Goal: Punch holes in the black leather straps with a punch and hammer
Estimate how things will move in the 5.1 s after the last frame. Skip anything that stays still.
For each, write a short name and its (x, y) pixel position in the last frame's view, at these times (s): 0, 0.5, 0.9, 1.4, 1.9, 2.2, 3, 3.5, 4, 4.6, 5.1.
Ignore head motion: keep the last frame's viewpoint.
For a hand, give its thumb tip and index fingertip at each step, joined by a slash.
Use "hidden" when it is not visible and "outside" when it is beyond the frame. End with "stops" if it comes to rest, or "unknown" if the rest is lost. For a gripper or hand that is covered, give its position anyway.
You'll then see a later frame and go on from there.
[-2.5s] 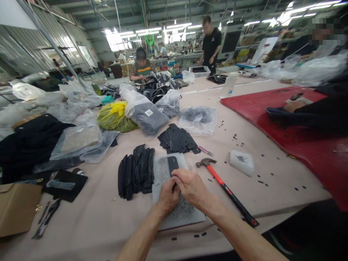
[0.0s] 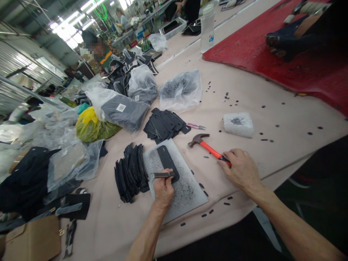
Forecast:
claw hammer with red and black handle: (223, 159) (223, 160) (215, 168) (217, 165) (213, 185) (223, 161) (219, 165) stops
metal hole punch: (163, 175) (167, 173) (168, 172) (170, 171) (171, 173) (171, 173) (169, 172) (149, 171) (154, 177) (158, 169) (158, 168)
left hand: (169, 176)/(172, 172) (170, 176)/(173, 172) (170, 178)/(173, 175) (169, 179)/(172, 177) (169, 178)/(172, 177) (170, 178)/(172, 178) (169, 177)/(171, 174) (158, 174)/(161, 172) (159, 178)/(162, 175) (162, 173)/(164, 169) (162, 173)/(164, 169)
right hand: (220, 160)/(224, 156) (222, 162)/(224, 159) (210, 170)/(209, 166) (202, 170)/(208, 175) (187, 192)/(200, 197) (188, 189)/(198, 187) (212, 163)/(214, 165) (180, 173)/(169, 169) (178, 177)/(172, 175) (179, 179)/(174, 178) (181, 184)/(178, 182)

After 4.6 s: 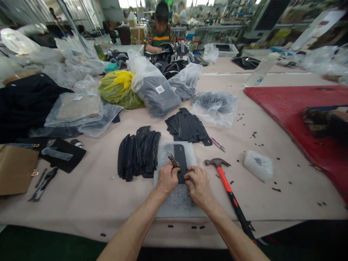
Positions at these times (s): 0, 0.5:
right hand: (190, 181)/(185, 178) (196, 187)/(192, 184)

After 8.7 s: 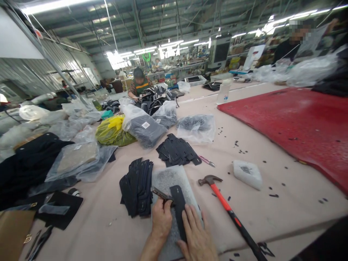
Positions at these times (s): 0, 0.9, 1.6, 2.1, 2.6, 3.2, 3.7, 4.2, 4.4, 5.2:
claw hammer with red and black handle: (228, 210) (228, 210) (228, 210) (229, 216) (216, 183) (243, 159) (227, 197) (232, 204) stops
metal hole punch: (162, 195) (168, 186) (176, 186) (178, 186) (177, 184) (177, 183) (177, 186) (162, 176) (159, 183) (169, 193)
black leather strap: (181, 212) (182, 215) (182, 215) (182, 215) (182, 215) (182, 215) (182, 215) (182, 215) (182, 206) (177, 187)
left hand: (168, 200)/(171, 198) (174, 189)/(177, 187) (176, 190)/(179, 187) (176, 192)/(179, 190) (176, 192)/(179, 192) (176, 192)/(179, 192) (176, 191)/(178, 192) (169, 183)/(171, 184) (167, 187)/(168, 189) (176, 199)/(179, 196)
right hand: (183, 239)/(181, 214) (175, 234)/(180, 212) (180, 231)/(180, 212) (226, 215)/(230, 218) (209, 186)/(216, 192) (217, 178)/(221, 185) (222, 193)/(224, 199) (186, 245)/(179, 211) (183, 226)/(179, 198) (186, 208)/(183, 187)

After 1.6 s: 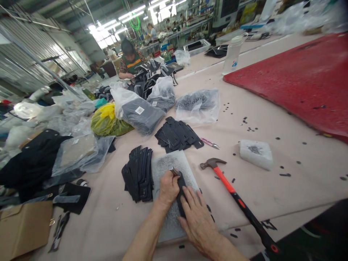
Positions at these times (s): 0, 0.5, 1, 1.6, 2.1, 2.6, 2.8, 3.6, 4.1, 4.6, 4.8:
claw hammer with red and black handle: (234, 194) (232, 198) (216, 176) (256, 148) (230, 182) (235, 188) stops
metal hole punch: (175, 173) (177, 172) (176, 171) (176, 170) (176, 172) (160, 164) (157, 172) (168, 181) (171, 182) (179, 182) (181, 182)
black leather strap: (182, 197) (182, 197) (182, 197) (182, 197) (182, 197) (182, 197) (182, 191) (177, 173) stops
left hand: (175, 176)/(179, 173) (176, 178)/(179, 176) (175, 178)/(178, 178) (175, 178)/(178, 178) (175, 177)/(178, 178) (167, 170)/(169, 171) (165, 175)/(167, 176) (175, 185)/(179, 183) (177, 186)/(180, 184) (180, 187)/(184, 183) (180, 189)/(183, 186)
right hand: (180, 215)/(180, 197) (228, 197)/(232, 200) (207, 180)/(216, 185) (216, 175)/(222, 181) (225, 177)/(227, 183) (187, 226)/(178, 196) (183, 210)/(178, 185) (186, 193)/(182, 173) (187, 194)/(182, 173) (210, 183)/(208, 171) (229, 189)/(231, 188)

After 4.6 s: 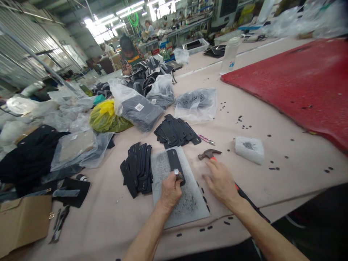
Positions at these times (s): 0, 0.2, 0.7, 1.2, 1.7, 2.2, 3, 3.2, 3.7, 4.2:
claw hammer with red and black handle: (229, 180) (228, 181) (226, 174) (219, 184) (227, 173) (227, 179) stops
metal hole punch: (177, 175) (180, 175) (180, 178) (180, 178) (179, 175) (175, 176) (157, 175) stops
black leather strap: (176, 167) (176, 167) (176, 167) (176, 167) (176, 167) (176, 167) (177, 167) (182, 167) (187, 164) (178, 160)
left hand: (178, 180)/(182, 176) (178, 181)/(181, 178) (177, 181)/(180, 181) (177, 181)/(180, 182) (177, 181)/(180, 181) (177, 179)/(180, 175) (165, 178)/(167, 176) stops
right hand: (206, 176)/(205, 165) (224, 181)/(226, 181) (216, 182)/(226, 189) (211, 191)/(223, 198) (218, 177)/(226, 187) (188, 178)/(175, 170) (177, 172)/(182, 157) (183, 168)/(185, 160) (184, 168)/(189, 169) (175, 162)/(181, 162)

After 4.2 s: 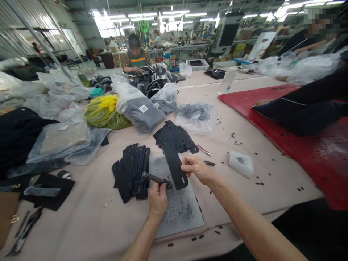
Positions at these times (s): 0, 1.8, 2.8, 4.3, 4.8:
metal hole punch: (157, 179) hidden (168, 183) (168, 183) (166, 181)
black leather strap: (175, 166) (174, 129) stops
black leather strap: hidden (152, 159) (181, 195) (183, 194) (181, 196)
right hand: (180, 167)/(185, 168) (150, 167)/(152, 151) (178, 192)/(176, 177) (180, 185)/(179, 175) (185, 216)/(179, 195)

